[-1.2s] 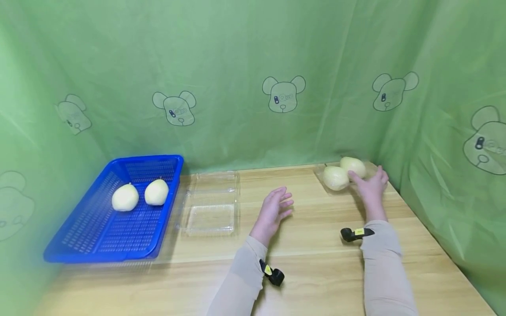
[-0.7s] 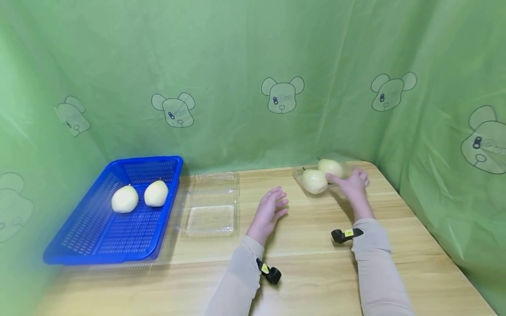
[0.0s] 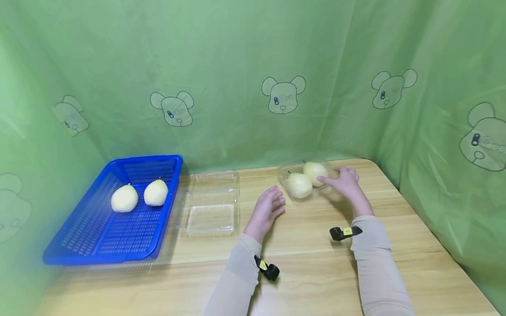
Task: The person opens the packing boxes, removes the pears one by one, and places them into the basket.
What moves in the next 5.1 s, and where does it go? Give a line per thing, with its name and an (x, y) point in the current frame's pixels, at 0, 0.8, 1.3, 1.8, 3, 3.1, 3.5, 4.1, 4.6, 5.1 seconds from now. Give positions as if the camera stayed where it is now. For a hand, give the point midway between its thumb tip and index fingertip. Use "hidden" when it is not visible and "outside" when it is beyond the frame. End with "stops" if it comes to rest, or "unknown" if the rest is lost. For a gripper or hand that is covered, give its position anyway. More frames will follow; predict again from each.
clear plastic clamshell box: (308, 181) (297, 185) (295, 187) (293, 190) (285, 197) stops
pale yellow pear: (299, 185) (288, 191) (287, 193) (283, 196) (274, 203) stops
pale yellow pear: (315, 173) (307, 180) (306, 182) (304, 186) (296, 195) stops
left hand: (289, 187) (285, 187) (284, 187) (281, 188) (272, 192) stops
right hand: (339, 172) (330, 178) (329, 181) (327, 187) (318, 197) (317, 197) (316, 197) (322, 182) (297, 198) (286, 219)

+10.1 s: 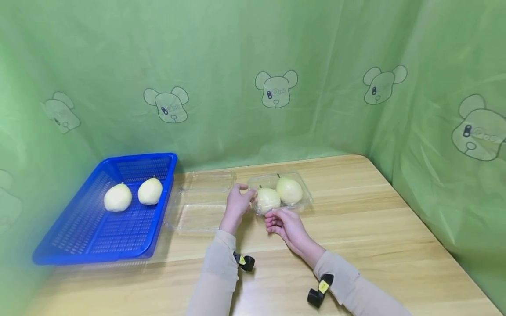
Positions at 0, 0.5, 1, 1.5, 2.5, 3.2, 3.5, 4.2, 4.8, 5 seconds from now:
left hand: (264, 187) (265, 187) (265, 184) (264, 183) (267, 183) (274, 191) (273, 192) (272, 190) (282, 194) (279, 192)
right hand: (281, 213) (281, 212) (280, 214) (279, 213) (288, 209) stops

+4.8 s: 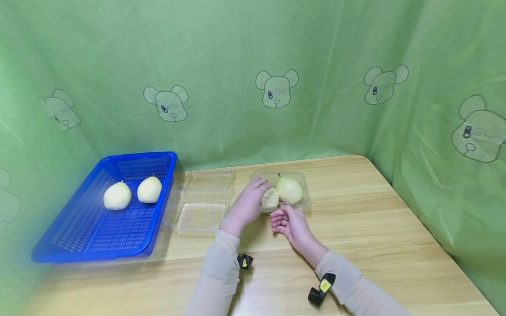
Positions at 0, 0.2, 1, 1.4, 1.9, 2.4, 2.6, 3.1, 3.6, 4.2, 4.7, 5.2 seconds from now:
left hand: (281, 194) (278, 192) (274, 181) (273, 179) (270, 175) (267, 172) (266, 171) (262, 170) (261, 172) (259, 173) (258, 174) (256, 177)

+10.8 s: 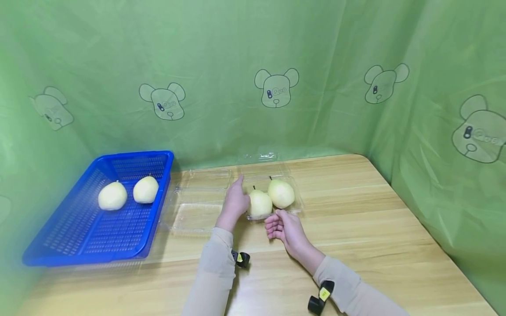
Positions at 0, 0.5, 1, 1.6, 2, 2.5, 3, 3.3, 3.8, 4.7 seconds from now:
left hand: (256, 185) (257, 183) (257, 178) (258, 175) (269, 180) (278, 192) (282, 199) (283, 200) (284, 199) (283, 189)
right hand: (283, 215) (283, 214) (278, 218) (296, 193) (312, 181) (309, 189) stops

